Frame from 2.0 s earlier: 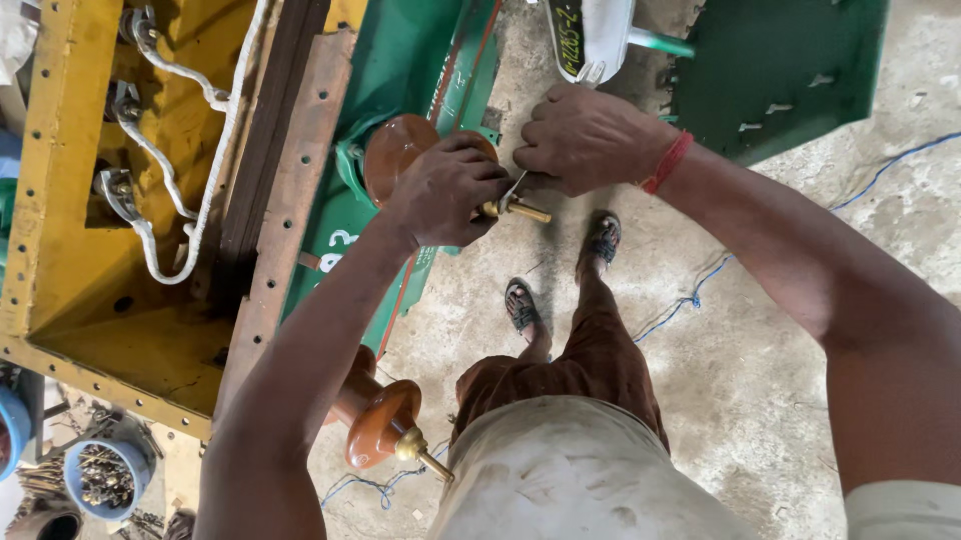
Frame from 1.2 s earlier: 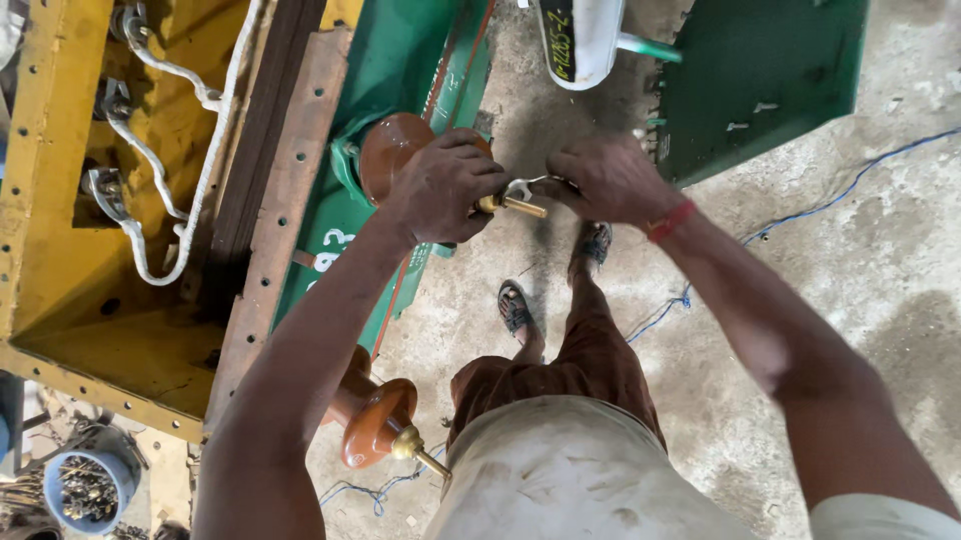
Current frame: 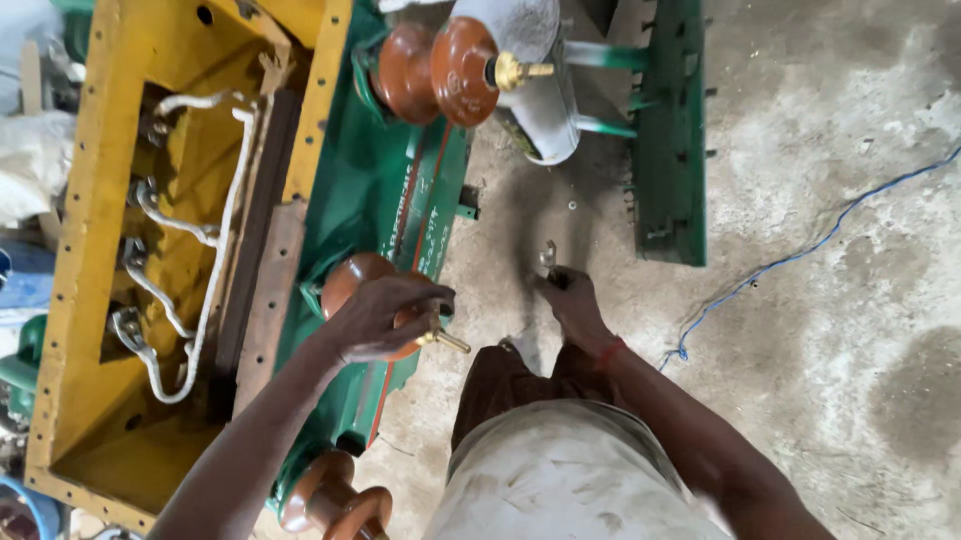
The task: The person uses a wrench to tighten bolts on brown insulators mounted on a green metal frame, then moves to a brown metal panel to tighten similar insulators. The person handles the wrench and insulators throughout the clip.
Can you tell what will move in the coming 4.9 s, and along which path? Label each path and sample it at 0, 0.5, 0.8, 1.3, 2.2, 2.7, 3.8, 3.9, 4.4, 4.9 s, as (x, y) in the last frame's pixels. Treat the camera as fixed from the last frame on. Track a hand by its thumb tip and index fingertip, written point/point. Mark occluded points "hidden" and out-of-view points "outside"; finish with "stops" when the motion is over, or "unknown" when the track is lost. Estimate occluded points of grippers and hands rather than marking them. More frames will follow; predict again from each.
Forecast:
silver open-end wrench: (550, 262) (559, 57) (588, 37) (582, 45) (586, 53) (583, 59) (566, 65) (573, 67) (600, 108) (555, 187)
left hand: (431, 314)/(447, 284) (513, 112)/(526, 46) (535, 102)/(546, 45) (529, 103)/(538, 54) (526, 106)/(534, 49) (524, 107)/(532, 50) (517, 111)/(530, 52) (516, 111)/(530, 53) (515, 110)/(527, 57) (509, 114)/(527, 67)
right hand: (534, 272)/(544, 291) (543, 82)/(555, 61) (558, 62)/(567, 66) (556, 63)/(561, 82) (547, 66)/(553, 72) (543, 67)/(551, 72) (537, 72)/(551, 77) (532, 71)/(547, 73) (575, 80)/(566, 116) (561, 164)/(542, 185)

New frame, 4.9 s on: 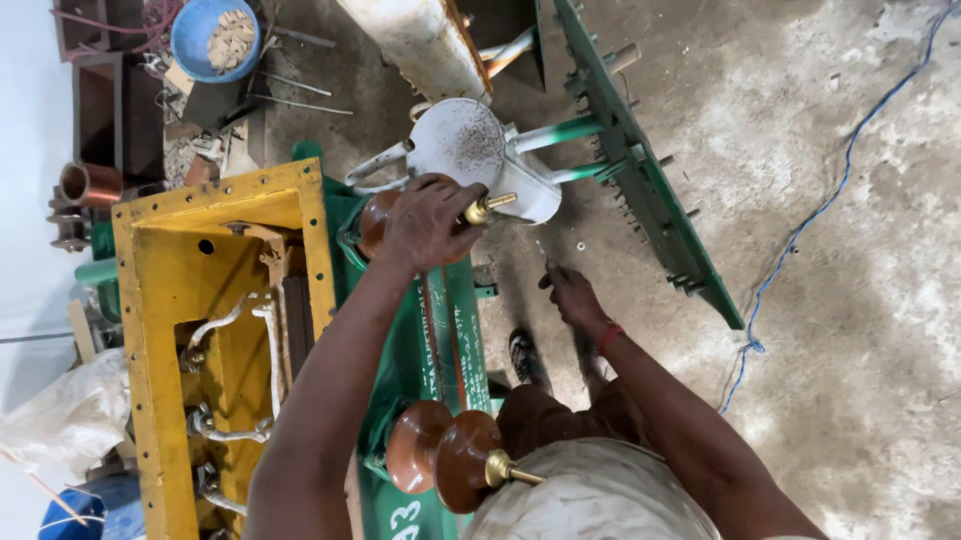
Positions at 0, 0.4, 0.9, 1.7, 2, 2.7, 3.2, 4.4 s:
silver open-end wrench: (550, 267) (506, 217) (451, 319) (484, 304) (524, 208) (531, 201) (556, 222) (514, 228)
left hand: (482, 233)/(481, 190) (487, 236)/(483, 192) (481, 233)/(483, 193) (490, 308)/(475, 305) (477, 225)/(472, 176) (497, 231)/(492, 191) (516, 235)/(509, 194) (486, 237)/(483, 200)
right hand: (546, 246)/(537, 269) (514, 203)/(508, 211) (461, 272)/(448, 279) (507, 304)/(508, 298) (529, 219)/(527, 240) (534, 192)/(534, 194) (556, 195)/(547, 198) (519, 220)/(509, 230)

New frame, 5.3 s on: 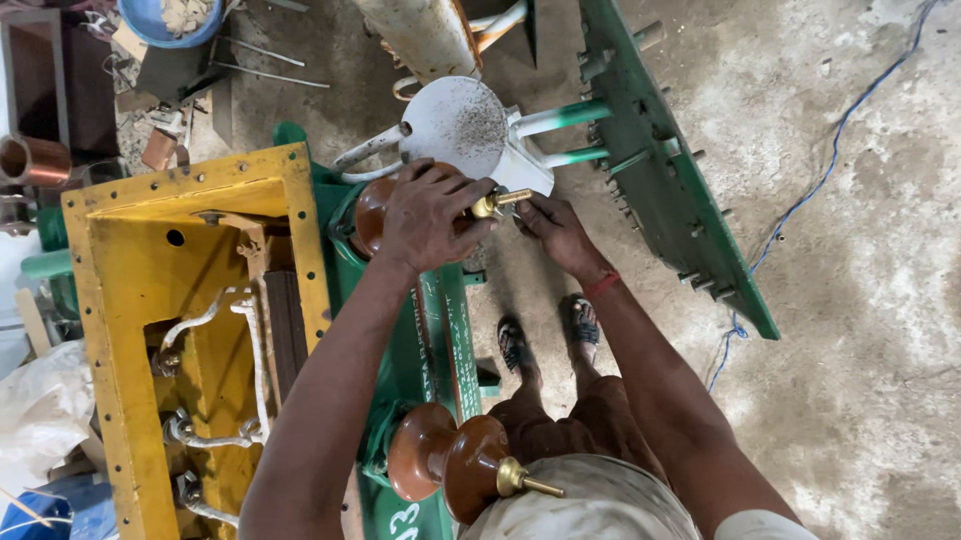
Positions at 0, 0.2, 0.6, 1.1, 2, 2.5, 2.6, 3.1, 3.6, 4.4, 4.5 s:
silver open-end wrench: (514, 214) (453, 288) (521, 227) (516, 215) (522, 217) (507, 187) (506, 188) (488, 296) (502, 193) (513, 199) (505, 195)
left hand: (491, 228)/(488, 185) (477, 228)/(489, 184) (493, 227)/(489, 185) (492, 227)/(488, 184) (489, 229)/(484, 186) (490, 228)/(482, 185) (491, 227)/(484, 184) (471, 231)/(482, 184) (485, 226)/(482, 185) stops
right hand: (520, 204)/(507, 210) (476, 239)/(454, 251) (531, 223)/(521, 236) (521, 196)/(510, 209) (532, 213)/(523, 226) (525, 189)/(525, 180) (519, 190)/(517, 190) (489, 249)/(473, 261) (517, 189)/(514, 183) (525, 195)/(523, 201) (517, 189)/(518, 189)

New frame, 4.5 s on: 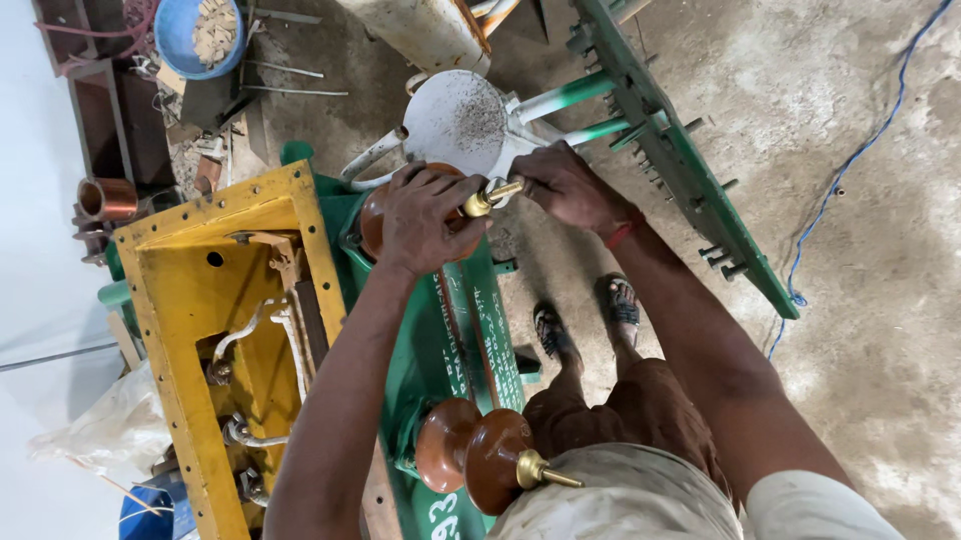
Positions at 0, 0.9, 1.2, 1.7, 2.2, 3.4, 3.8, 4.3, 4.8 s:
silver open-end wrench: (508, 187) (515, 193) (496, 178) (461, 288) (525, 180) (478, 197) (547, 308) (509, 218) (489, 189)
left hand: (488, 225)/(480, 183) (485, 223)/(477, 180) (485, 225)/(473, 179) (473, 218)/(478, 181) (485, 219)/(475, 176) (457, 225)/(458, 182) (472, 223)/(462, 184) (465, 226)/(455, 189) (482, 223)/(467, 182)
right hand: (519, 180)/(521, 179) (523, 193)/(524, 203) (520, 181)/(508, 174) (461, 232)/(451, 238) (484, 199)/(481, 184) (455, 194)/(475, 194) (532, 284)/(551, 312) (521, 224)/(520, 224) (503, 184)/(502, 177)

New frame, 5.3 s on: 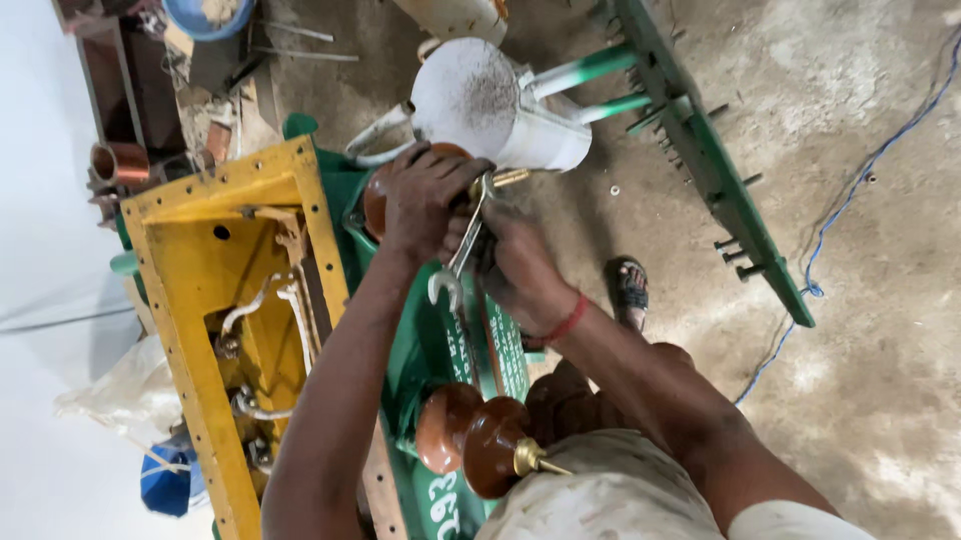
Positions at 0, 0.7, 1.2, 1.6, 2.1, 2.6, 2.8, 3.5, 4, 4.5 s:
silver open-end wrench: (466, 245) (509, 155) (497, 267) (507, 162) (492, 290) (502, 165) (505, 162) (496, 260) (506, 169) (513, 141)
right hand: (495, 221)/(476, 228) (527, 158)/(519, 164) (498, 240)/(486, 249) (523, 163)/(522, 161) (501, 229)/(484, 241) (519, 165)/(521, 165) (524, 166)/(520, 162) (502, 249)/(495, 265) (518, 170)/(527, 170) (529, 163)/(524, 161)

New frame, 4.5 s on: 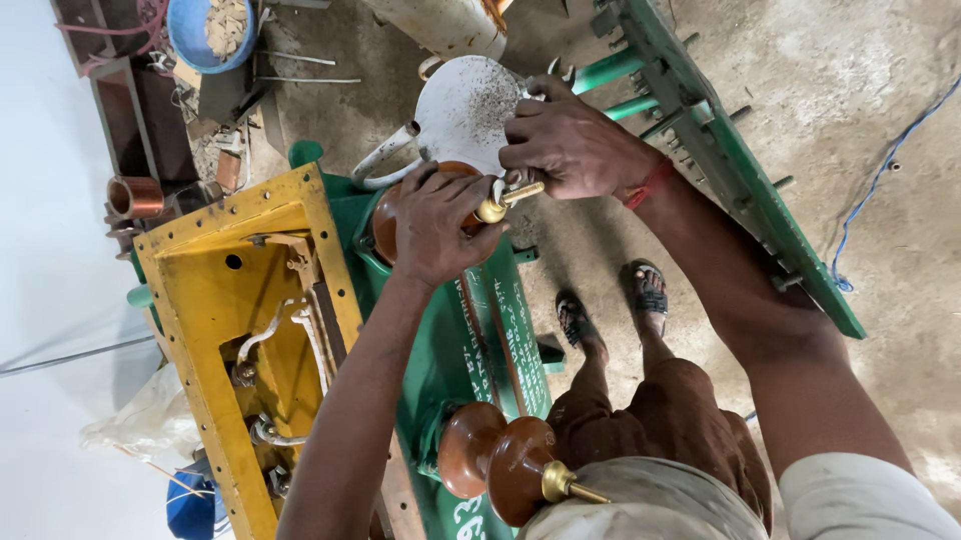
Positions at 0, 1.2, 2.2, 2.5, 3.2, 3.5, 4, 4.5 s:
silver open-end wrench: (520, 153) (516, 168) (520, 193) (519, 162) (458, 312) (530, 208) (522, 211) (554, 251)
right hand: (537, 175)/(532, 173) (499, 172)/(518, 167) (527, 174)/(540, 203) (495, 172)/(528, 163) (477, 271)/(463, 300) (536, 186)/(542, 224) (509, 188)/(509, 205) (557, 235)/(550, 278)

